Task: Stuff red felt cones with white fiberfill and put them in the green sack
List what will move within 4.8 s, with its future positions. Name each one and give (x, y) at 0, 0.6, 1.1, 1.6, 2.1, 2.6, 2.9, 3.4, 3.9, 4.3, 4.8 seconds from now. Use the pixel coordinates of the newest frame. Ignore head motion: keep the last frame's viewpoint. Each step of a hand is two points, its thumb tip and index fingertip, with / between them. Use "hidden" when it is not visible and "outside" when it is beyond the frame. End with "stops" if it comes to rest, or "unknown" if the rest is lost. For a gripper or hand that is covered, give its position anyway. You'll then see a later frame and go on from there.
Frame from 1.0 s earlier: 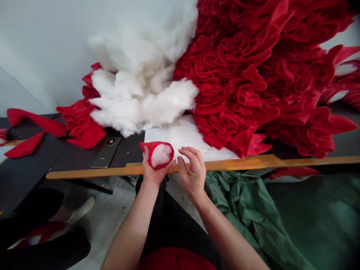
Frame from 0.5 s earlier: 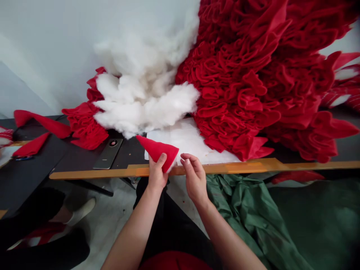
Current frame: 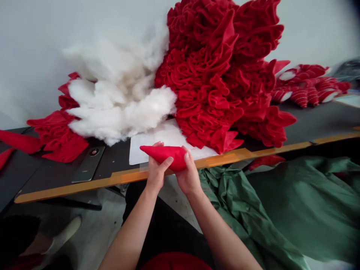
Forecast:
stuffed red felt cone: (166, 156) (166, 156) (162, 153) (155, 155) (157, 157) (156, 157) (154, 158) (154, 160) (153, 160) (152, 161) (157, 159)
left hand: (171, 156)/(161, 145) (160, 142)/(162, 142) (167, 152)/(161, 144) (151, 152)/(153, 147) (155, 156)/(155, 146) (156, 159)/(155, 146) (156, 161)/(154, 147) (152, 161)/(152, 146) (150, 163)/(151, 146) (148, 165)/(150, 148) (162, 163)/(154, 147)
right hand: (186, 152)/(183, 147) (183, 150)/(176, 149) (186, 155)/(179, 148) (169, 171)/(167, 158) (168, 176)/(166, 161) (159, 178)/(158, 159) (158, 179)/(158, 159) (169, 174)/(163, 165) (169, 176)/(162, 167) (168, 177)/(162, 166) (182, 165)/(178, 148)

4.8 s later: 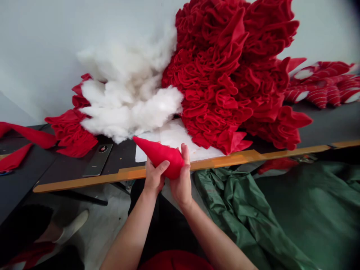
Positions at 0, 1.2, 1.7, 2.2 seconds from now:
stuffed red felt cone: (163, 156) (235, 179) outside hidden
left hand: (168, 160)/(160, 145) (229, 183)/(214, 158) unknown
right hand: (187, 163)/(184, 146) (259, 187)/(239, 175) outside (275, 213)/(267, 216)

